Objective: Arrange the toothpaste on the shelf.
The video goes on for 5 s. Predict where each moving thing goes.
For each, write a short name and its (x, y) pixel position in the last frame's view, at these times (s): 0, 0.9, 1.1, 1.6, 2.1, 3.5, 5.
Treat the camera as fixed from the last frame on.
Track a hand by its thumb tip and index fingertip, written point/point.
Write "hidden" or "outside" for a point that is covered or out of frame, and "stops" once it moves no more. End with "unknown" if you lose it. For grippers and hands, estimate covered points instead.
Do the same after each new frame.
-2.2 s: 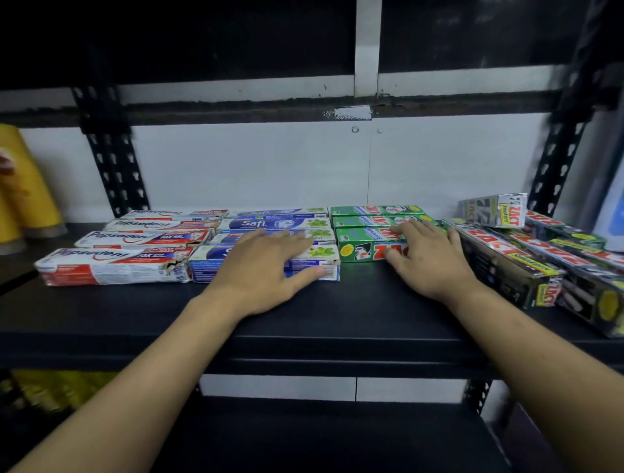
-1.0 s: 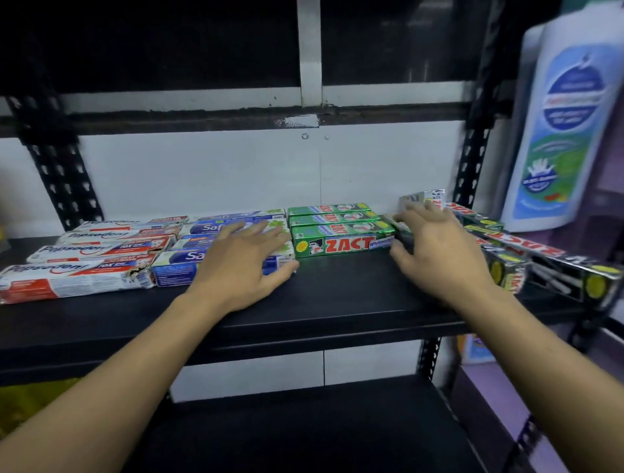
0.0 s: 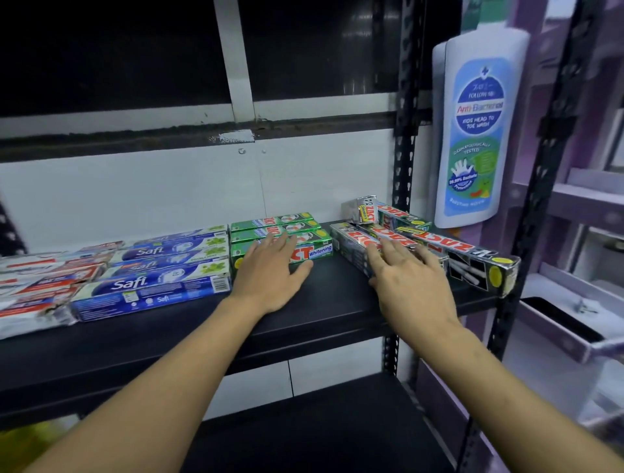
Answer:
green Zact Whitening toothpaste box: (403, 218) (391, 218) (399, 219) (405, 167) (298, 273) (302, 282) (292, 269)
left hand: (310, 258)/(297, 231) (348, 281)/(341, 264) (347, 279)/(340, 264) (338, 254)/(331, 219) (312, 264)/(298, 238) (288, 290)/(295, 260) (176, 269)/(173, 248)
right hand: (381, 288)/(378, 250) (390, 220)/(398, 215) (399, 216)/(403, 213) (426, 169)/(423, 161) (327, 294)/(296, 282) (365, 263)/(364, 238) (293, 275)/(299, 249)

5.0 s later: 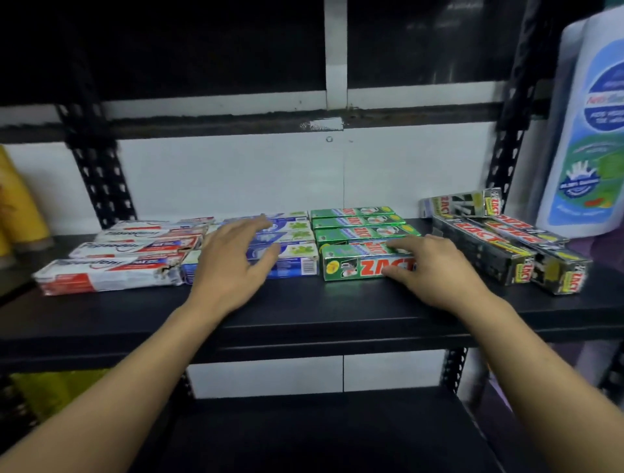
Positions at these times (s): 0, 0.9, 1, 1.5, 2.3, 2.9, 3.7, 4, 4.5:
green Zact Whitening toothpaste box: (380, 261) (369, 259) stops
left hand: (276, 246)/(270, 226) (276, 261)/(274, 247) (276, 262)/(274, 248) (275, 262)/(275, 247) (267, 238)/(270, 238) (264, 240)/(266, 234) stops

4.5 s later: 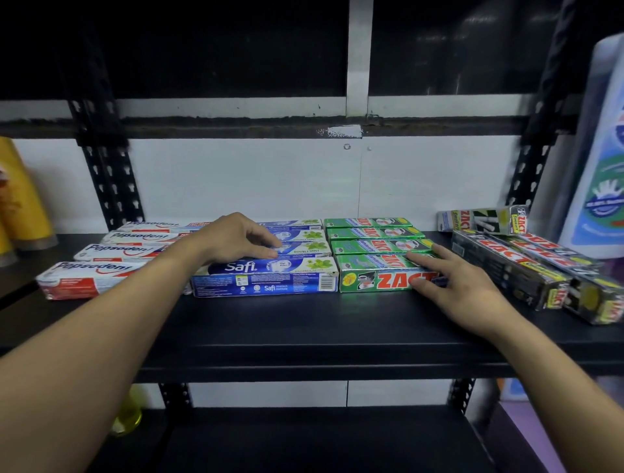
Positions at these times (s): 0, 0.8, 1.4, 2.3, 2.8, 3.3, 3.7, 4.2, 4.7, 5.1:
black Zact Smokers toothpaste box: (508, 268) (508, 268) (508, 268) (507, 263) (520, 276) (510, 292) stops
black Zact Smokers toothpaste box: (565, 278) (565, 278) (565, 278) (565, 278) (565, 278) (554, 262) (542, 269) (578, 286) (577, 276) (594, 298)
black Zact Smokers toothpaste box: (558, 252) (558, 252) (558, 252) (558, 252) (558, 252) (558, 252) (554, 244) (591, 259) (601, 256) (615, 269)
black Zact Smokers toothpaste box: (483, 219) (483, 219) (483, 219) (483, 219) (483, 219) (483, 219) (483, 219) (483, 219) (483, 219) (490, 234)
left hand: (275, 251)/(282, 243) (275, 226)/(275, 224) (290, 230)/(288, 237) (443, 284)/(425, 244) stops
right hand: (411, 280)/(406, 252) (409, 279)/(413, 243) (410, 276)/(412, 247) (530, 307)/(529, 268) (557, 331)/(545, 293) (592, 273)/(584, 252) (552, 270)/(552, 247) (601, 295)/(602, 266) (579, 276)/(591, 276) (521, 230)/(529, 223)

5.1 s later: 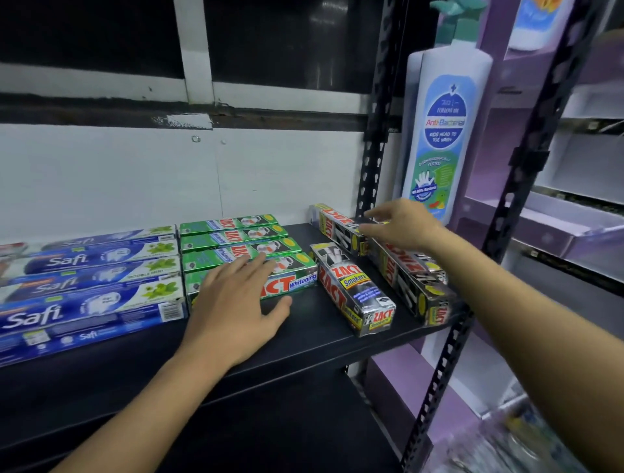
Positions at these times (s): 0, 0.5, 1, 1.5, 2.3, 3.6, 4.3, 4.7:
black Zact Smokers toothpaste box: (339, 228) (335, 221) (329, 223) (322, 223) (307, 221) (314, 216) stops
left hand: (292, 293)/(278, 252) (279, 278)/(277, 255) (292, 234)/(272, 221) (290, 250)/(270, 225) (292, 250)/(274, 225) (292, 249)/(272, 227) (303, 275)/(287, 247) (292, 280)/(282, 250)
right hand: (358, 227)/(366, 217) (359, 212)/(346, 209) (347, 207)/(331, 205) (322, 223)/(304, 207) (314, 216)/(295, 211) (346, 231)/(335, 208) (390, 257)/(391, 240) (361, 304)/(345, 269)

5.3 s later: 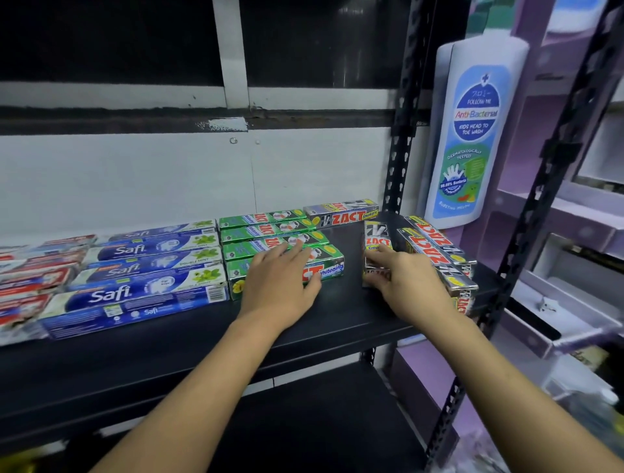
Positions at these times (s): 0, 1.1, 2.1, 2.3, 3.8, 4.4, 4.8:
black Zact Smokers toothpaste box: (378, 252) (359, 225) (353, 219) stops
left hand: (319, 269)/(310, 243) (320, 265)/(311, 239) (293, 224)/(289, 220) (289, 232)/(287, 219) (306, 212)/(311, 205) (304, 207)/(314, 208) (306, 209)/(310, 203)
right hand: (368, 275)/(363, 252) (338, 237)/(340, 221) (333, 226)/(345, 210) (333, 225)/(341, 205) (333, 222)/(334, 204) (334, 222)/(332, 207) (340, 222)/(333, 212)

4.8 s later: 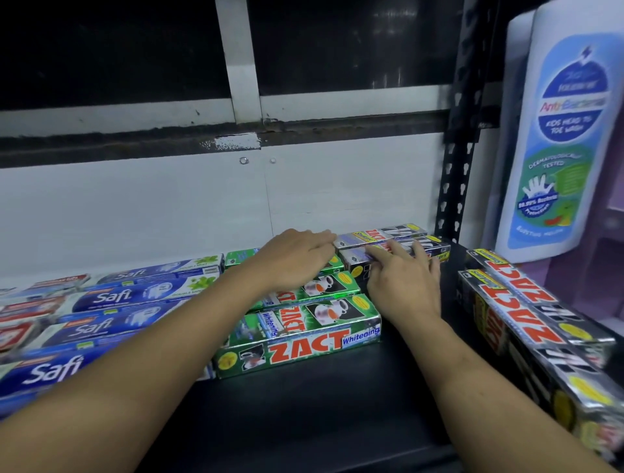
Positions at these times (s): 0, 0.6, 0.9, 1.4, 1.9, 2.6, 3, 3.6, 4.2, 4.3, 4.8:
black Zact Smokers toothpaste box: (395, 254) (396, 256) (395, 256) (395, 268) stops
black Zact Smokers toothpaste box: (536, 351) (536, 351) (536, 351) (526, 342) (515, 333) (470, 340) (472, 342) (472, 342) (472, 342) (472, 342) (471, 331)
black Zact Smokers toothpaste box: (538, 297) (538, 297) (538, 297) (538, 297) (538, 297) (525, 301) (552, 319) (601, 354) outside outside outside
left hand: (329, 244)/(337, 234) (330, 319)/(310, 282) (327, 335)/(310, 287) (323, 334)/(310, 286) (322, 342)/(310, 297) (317, 340)/(307, 299) (317, 340)/(305, 301) stops
right hand: (377, 259)/(367, 244) (381, 265)/(368, 248) (383, 267)/(370, 238) (454, 270)/(426, 245) (534, 429)/(516, 362) (530, 359)/(524, 349) (614, 369)/(608, 341) outside outside outside (476, 386)/(502, 338)

